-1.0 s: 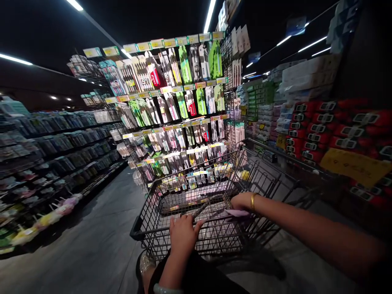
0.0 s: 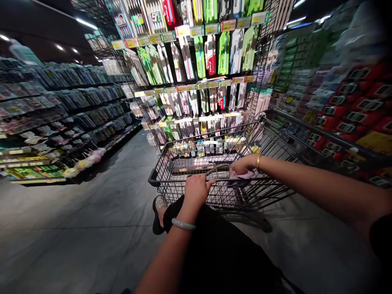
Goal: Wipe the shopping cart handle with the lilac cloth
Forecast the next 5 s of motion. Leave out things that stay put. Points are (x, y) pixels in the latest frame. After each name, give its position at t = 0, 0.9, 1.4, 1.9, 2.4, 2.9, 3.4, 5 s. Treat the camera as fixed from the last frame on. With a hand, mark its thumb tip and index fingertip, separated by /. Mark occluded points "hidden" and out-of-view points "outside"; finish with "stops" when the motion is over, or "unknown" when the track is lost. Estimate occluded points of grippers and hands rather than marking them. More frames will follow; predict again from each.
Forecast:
lilac cloth: hidden (271, 172) (269, 174) (265, 177) (278, 198) (265, 181) (263, 182) (225, 167)
left hand: (214, 181)/(205, 182) (234, 179)/(229, 182) (234, 181)/(229, 183) (234, 183)/(228, 185) (233, 185)/(228, 185) (238, 188)/(229, 173) (279, 209)/(267, 172) (225, 170)/(225, 166)

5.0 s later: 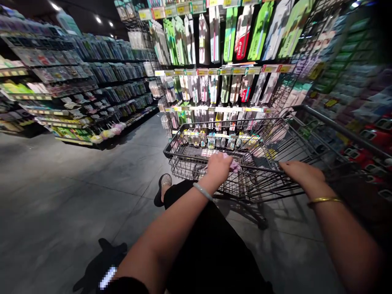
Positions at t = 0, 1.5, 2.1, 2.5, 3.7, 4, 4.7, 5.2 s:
lilac cloth: (229, 163) (190, 159) (179, 150) (179, 152) (193, 162) (197, 164) (195, 164) (206, 163)
left hand: (229, 166)/(230, 163) (185, 162)/(189, 153) (182, 161)/(180, 151) (180, 161)/(179, 153) (193, 168)/(190, 164) (200, 172)/(197, 165) (199, 159)/(197, 157) (192, 154)/(194, 154)
right hand: (281, 162)/(285, 170) (248, 162)/(252, 167) (204, 157)/(214, 166) (204, 158)/(213, 167) (203, 155)/(214, 165) (203, 155)/(214, 164) (201, 160)/(203, 154) (205, 173)/(197, 170)

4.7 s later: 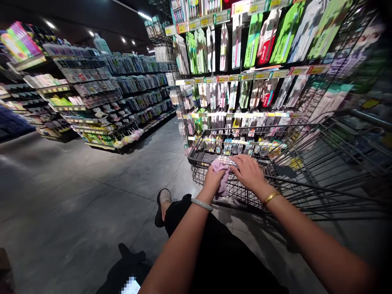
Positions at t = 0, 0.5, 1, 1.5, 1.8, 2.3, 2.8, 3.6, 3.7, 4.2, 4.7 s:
lilac cloth: (220, 173) (234, 173) (238, 174) (246, 188) (251, 186) (269, 191) (288, 183) (283, 197) (292, 197) (310, 201) (297, 200)
left hand: (226, 168)/(222, 166) (218, 163)/(219, 163) (235, 173)/(234, 165) (237, 170)/(235, 168) (244, 176)/(243, 165) (249, 176)/(245, 172) (255, 181)/(249, 179) (261, 190)/(265, 175) (263, 190)/(266, 175) (260, 179)/(255, 180) (253, 172)/(248, 178)
right hand: (229, 170)/(230, 162) (233, 184)/(224, 180) (235, 190)/(227, 188) (251, 196)/(239, 192) (256, 197)/(244, 193) (271, 201)/(258, 193) (284, 199)/(271, 187) (282, 213)/(268, 204) (290, 213)/(276, 202) (304, 216)/(293, 205) (298, 215)/(286, 203)

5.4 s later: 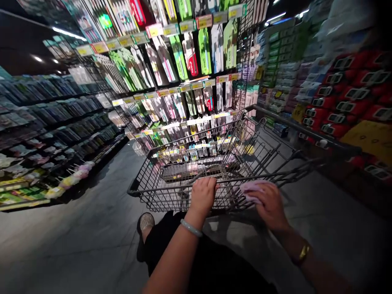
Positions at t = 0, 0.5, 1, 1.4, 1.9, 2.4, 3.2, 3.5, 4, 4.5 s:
lilac cloth: (254, 191) (256, 181) (253, 178) (252, 175) (234, 191) (227, 198) (241, 202) (253, 185) (257, 195) (245, 197)
left hand: (219, 185)/(214, 184) (208, 186)/(203, 184) (213, 191)/(208, 185) (213, 187)/(208, 184) (213, 186)/(210, 187) (212, 190)/(210, 187) (211, 191)/(208, 191) (209, 192)/(206, 193) (210, 191)/(209, 185) (221, 198)/(221, 184)
right hand: (256, 200)/(247, 196) (253, 195)/(245, 192) (249, 196)/(241, 194) (248, 194)/(241, 193) (233, 204)/(224, 204) (225, 211)/(217, 212) (242, 216)/(233, 216) (249, 211)/(241, 209) (251, 212)/(241, 211) (239, 209)/(229, 210)

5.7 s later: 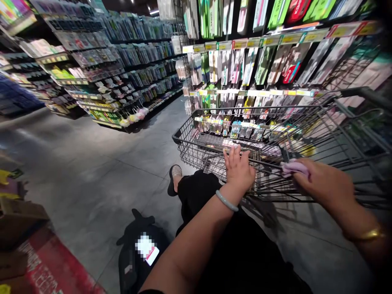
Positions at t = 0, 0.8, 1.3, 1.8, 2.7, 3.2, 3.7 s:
lilac cloth: (294, 169) (300, 172) (293, 176) (331, 181) (325, 208) (331, 218) (339, 231)
black wire shopping cart: (260, 155) (261, 157) (272, 156) (300, 161) (332, 171) (335, 182) (338, 194)
left hand: (249, 167)/(250, 153) (251, 180)/(257, 161) (247, 164)/(249, 150) (269, 181)/(257, 185) (306, 204)/(287, 205) (295, 160)/(290, 150) (261, 153)/(258, 154)
right hand: (297, 171)/(296, 165) (300, 175)/(300, 170) (287, 178)/(289, 170) (298, 183)/(295, 182) (338, 208)/(339, 208) unknown

